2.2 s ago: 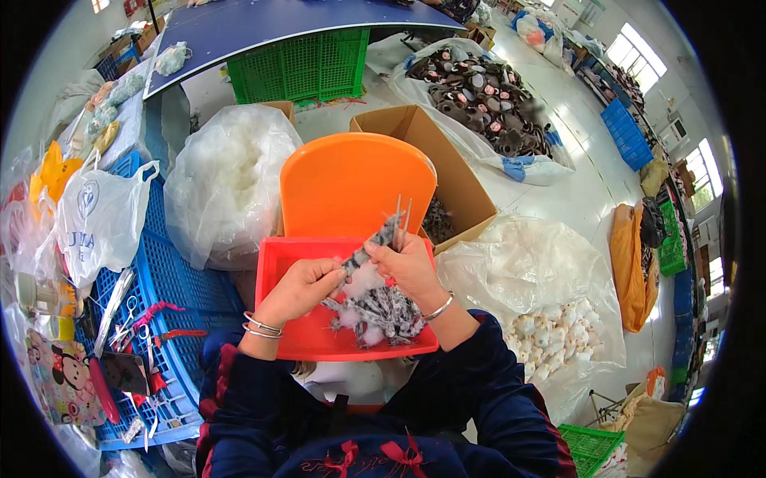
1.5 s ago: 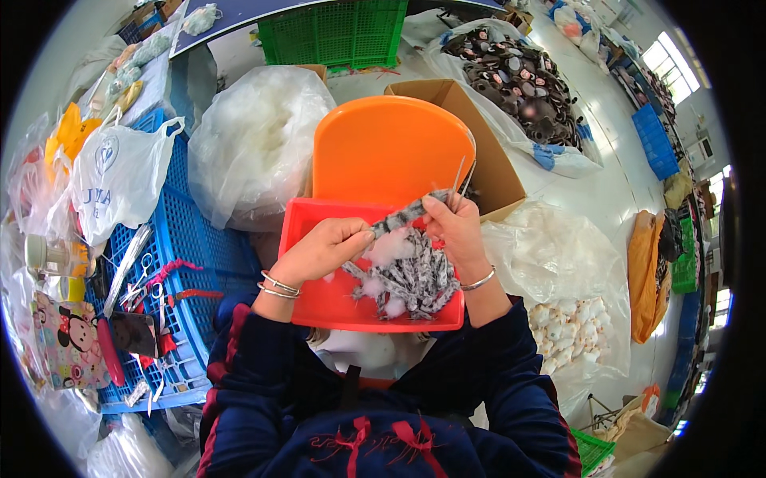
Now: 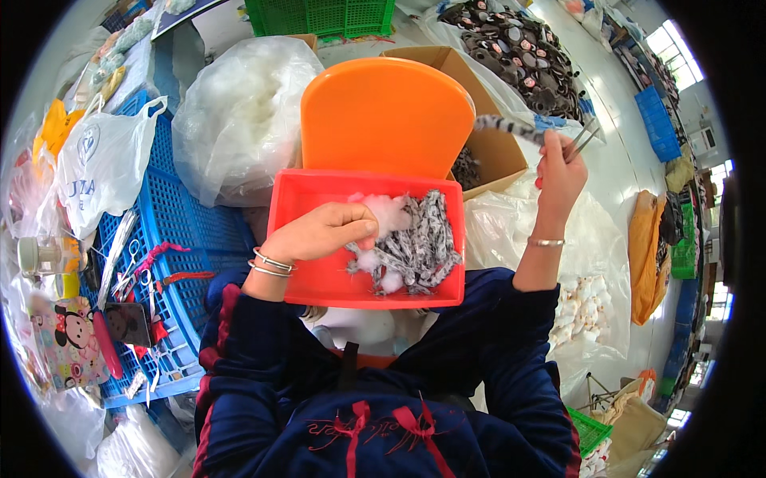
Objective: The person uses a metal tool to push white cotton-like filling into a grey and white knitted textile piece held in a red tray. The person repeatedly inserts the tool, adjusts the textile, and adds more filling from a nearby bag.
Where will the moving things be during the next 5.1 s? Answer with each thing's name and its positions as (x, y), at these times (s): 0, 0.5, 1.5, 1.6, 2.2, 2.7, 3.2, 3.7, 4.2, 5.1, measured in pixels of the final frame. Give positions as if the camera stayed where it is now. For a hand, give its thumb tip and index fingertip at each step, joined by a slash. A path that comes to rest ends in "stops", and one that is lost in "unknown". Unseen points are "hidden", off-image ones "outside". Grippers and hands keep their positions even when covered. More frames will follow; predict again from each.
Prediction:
metal tweezers: (579, 143) (466, 146) (340, 241) (318, 270) (322, 269) (395, 190) (413, 175) (408, 179) (386, 192) (388, 192)
grey and white striped fabric tube: (347, 244) (347, 244) (347, 244) (314, 241) (305, 254) (350, 187) (334, 179) (343, 182) (313, 171) (343, 182)
left hand: (372, 226)/(371, 240) (336, 175)/(337, 190) (327, 169)/(327, 180) (323, 166)/(322, 176) (320, 165)/(319, 175) (361, 186)/(360, 211) (360, 184)/(352, 204) (384, 219)/(385, 206) (352, 175)/(360, 186) (373, 216)/(369, 189)
right hand: (550, 132)/(546, 140) (450, 158)/(451, 162) (340, 254)/(338, 248) (334, 273)/(326, 262) (336, 271)/(341, 259) (376, 216)/(379, 207) (392, 198)/(383, 191) (385, 197)/(385, 202) (397, 201)/(393, 198) (402, 199)/(406, 201)

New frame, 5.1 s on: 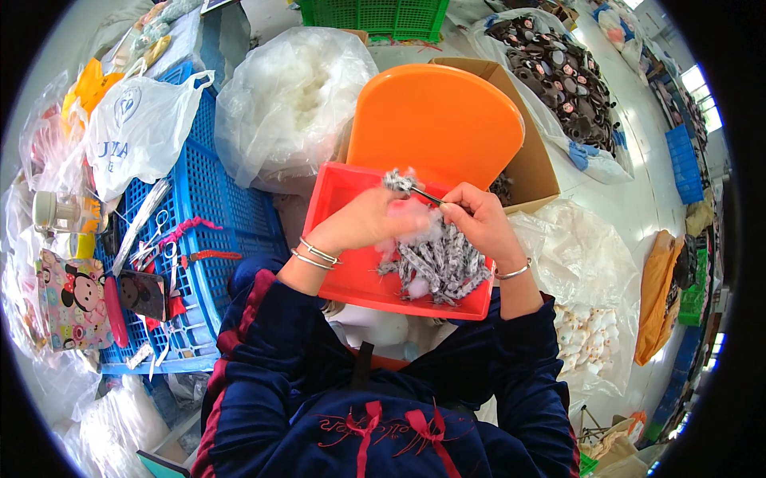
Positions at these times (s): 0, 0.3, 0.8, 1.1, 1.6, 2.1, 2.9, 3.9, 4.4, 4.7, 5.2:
metal tweezers: (431, 198) (427, 199) (426, 200) (427, 201) (427, 202) (427, 202) (429, 204) (423, 196) (421, 197) (421, 198) (414, 195)
grey and white striped fabric tube: (399, 183) (375, 160) (376, 161) (377, 162) (377, 162) (376, 162) (390, 174) (383, 165) (394, 161) (390, 162) (392, 155)
left hand: (414, 221)/(411, 194) (399, 179)/(408, 180) (401, 182)/(409, 185) (402, 183)/(410, 188) (401, 183)/(409, 188) (399, 191)/(404, 193) (406, 192)/(394, 205) (398, 178)/(398, 199) (402, 182)/(402, 197) (408, 187)/(412, 194) (396, 171)/(409, 181)
right hand: (444, 207)/(447, 210) (442, 211)/(444, 213) (439, 211)/(442, 212) (441, 211)/(444, 213) (442, 212)/(445, 213) (444, 212)/(447, 213) (445, 215)/(449, 215) (432, 206)/(437, 208) (428, 207)/(432, 212) (425, 205)/(432, 208) (419, 206)/(422, 208)

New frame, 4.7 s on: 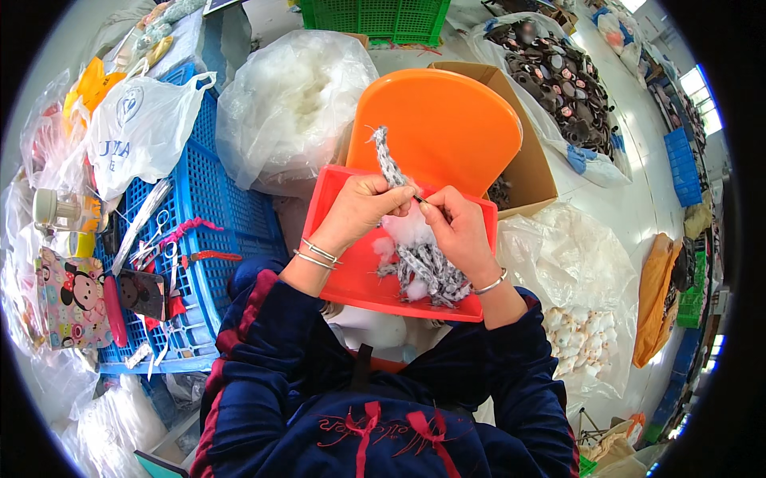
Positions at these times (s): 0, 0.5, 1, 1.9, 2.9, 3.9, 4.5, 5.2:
metal tweezers: (420, 201) (412, 197) (415, 195) (421, 204) (427, 217) (442, 174) (426, 181) (440, 174)
grey and white striped fabric tube: (389, 165) (391, 159) (380, 159) (336, 134) (340, 139) (370, 155) (379, 161) (409, 186)
clump of white cotton filling: (407, 227) (407, 227) (407, 227) (406, 222) (371, 168) (404, 192) (408, 188) (426, 207)
left hand: (407, 190)/(411, 197) (395, 174)/(408, 184) (400, 177)/(403, 186) (360, 144)/(359, 162) (359, 156)/(363, 165) (384, 169)/(391, 174) (390, 174)/(398, 179) (415, 214)/(418, 219)
right hand: (424, 208)/(430, 210) (418, 208)/(421, 210) (420, 205)/(423, 207) (430, 225)/(427, 215) (430, 227)/(435, 218) (445, 188)/(441, 192) (415, 205)/(414, 192) (430, 196)/(423, 191)

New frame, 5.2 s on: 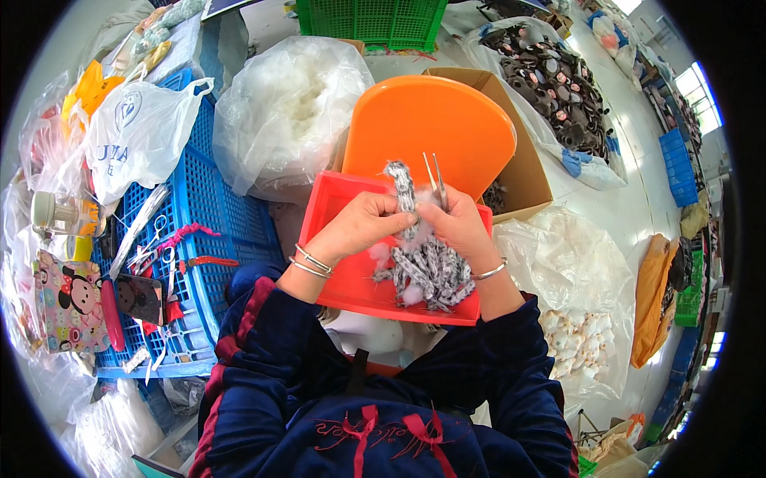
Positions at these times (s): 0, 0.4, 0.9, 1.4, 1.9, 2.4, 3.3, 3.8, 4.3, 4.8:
metal tweezers: (434, 179) (467, 167) (429, 195) (438, 182) (430, 199) (421, 209) (416, 204) (426, 210) stops
grey and white striped fabric tube: (405, 191) (404, 197) (419, 207) (385, 175) (393, 188) (369, 161) (376, 160) (375, 175) (360, 166) (378, 174)
clump of white cotton filling: (421, 213) (430, 202) (419, 248) (410, 204) (413, 208) (402, 213) (405, 213) (410, 217) (407, 211) (411, 224)
left hand: (411, 220)/(413, 225) (405, 228)/(408, 230) (415, 239)/(413, 240) (395, 204)/(383, 215) (394, 215)/(396, 214) (387, 182)/(388, 193) (392, 183)/(397, 198) (399, 191)/(401, 197) (386, 178)/(390, 186) (403, 193)/(409, 198)
right hand: (425, 202)/(418, 196) (444, 189)/(440, 193) (421, 210)/(418, 212) (448, 202)/(448, 201) (441, 211)/(445, 212) (433, 217)/(438, 219) (422, 213)/(423, 216) (427, 217)/(430, 216) (435, 213)/(440, 210) (426, 214)/(429, 214)

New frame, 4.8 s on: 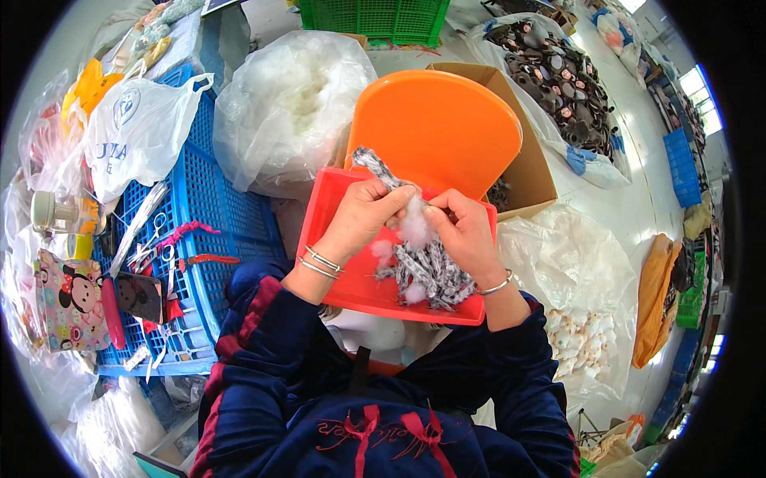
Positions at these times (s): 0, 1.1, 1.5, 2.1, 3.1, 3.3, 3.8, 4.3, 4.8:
metal tweezers: (427, 206) (432, 210) (434, 208) hidden (435, 185) (462, 170) (486, 162) (469, 168) (476, 164)
grey and white striped fabric tube: (381, 171) (401, 190) (409, 194) (407, 189) (420, 206) (430, 206) (445, 207) (443, 197) (462, 196)
left hand: (406, 190)/(412, 195) (409, 196)/(412, 201) (396, 184)/(402, 182) (405, 191)/(411, 199) (419, 217)/(416, 232) (425, 222)/(417, 240) (430, 228)/(434, 242) (415, 228)/(416, 241) (425, 244)/(424, 229)
right hand: (430, 212)/(433, 212) (429, 217)/(431, 217) (431, 215)/(432, 214) (421, 214)/(419, 219) (422, 209)/(414, 205) (447, 191)/(442, 195) (466, 181)/(459, 183) (446, 190)/(445, 197) (462, 194)/(461, 198)

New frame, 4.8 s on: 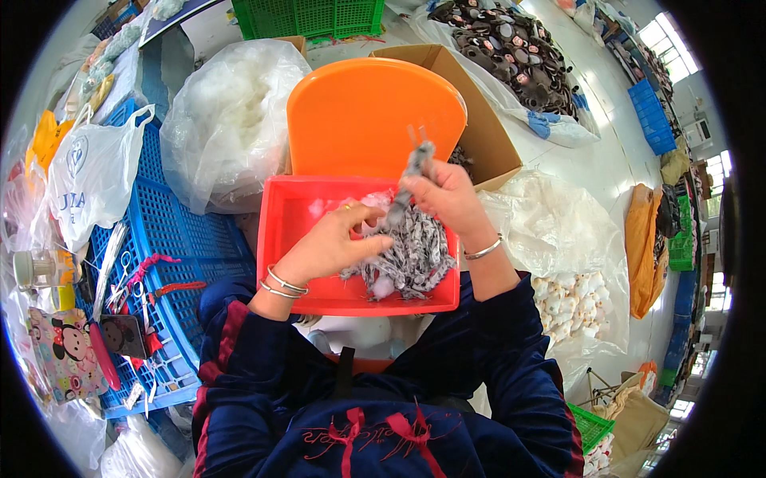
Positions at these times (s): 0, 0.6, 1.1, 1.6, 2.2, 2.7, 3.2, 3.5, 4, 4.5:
metal tweezers: (419, 146) (402, 164) (408, 160) (404, 168) (393, 175) (377, 176) (371, 183) (370, 185) (370, 186) (373, 199)
grey and white striped fabric tube: (409, 182) (323, 182) (331, 186) (349, 175) (374, 209) (344, 196) (334, 194) (333, 194) (335, 194) (348, 206)
left hand: (380, 237)/(378, 222) (350, 186)/(354, 195) (354, 186)/(359, 195) (338, 176)/(336, 168) (367, 210)/(374, 202) (343, 185)/(351, 182) (325, 173)/(340, 176) (324, 171)/(339, 175) (329, 174)/(343, 175) (344, 185)/(353, 185)
right hand: (408, 179)/(409, 184) (386, 180)/(369, 188) (378, 200)/(379, 188) (380, 203)/(384, 194) (379, 208)/(383, 201) (389, 194)/(392, 191) (387, 199)/(393, 192) (383, 201)/(390, 194) (385, 199)/(390, 195) (385, 208)/(390, 204)

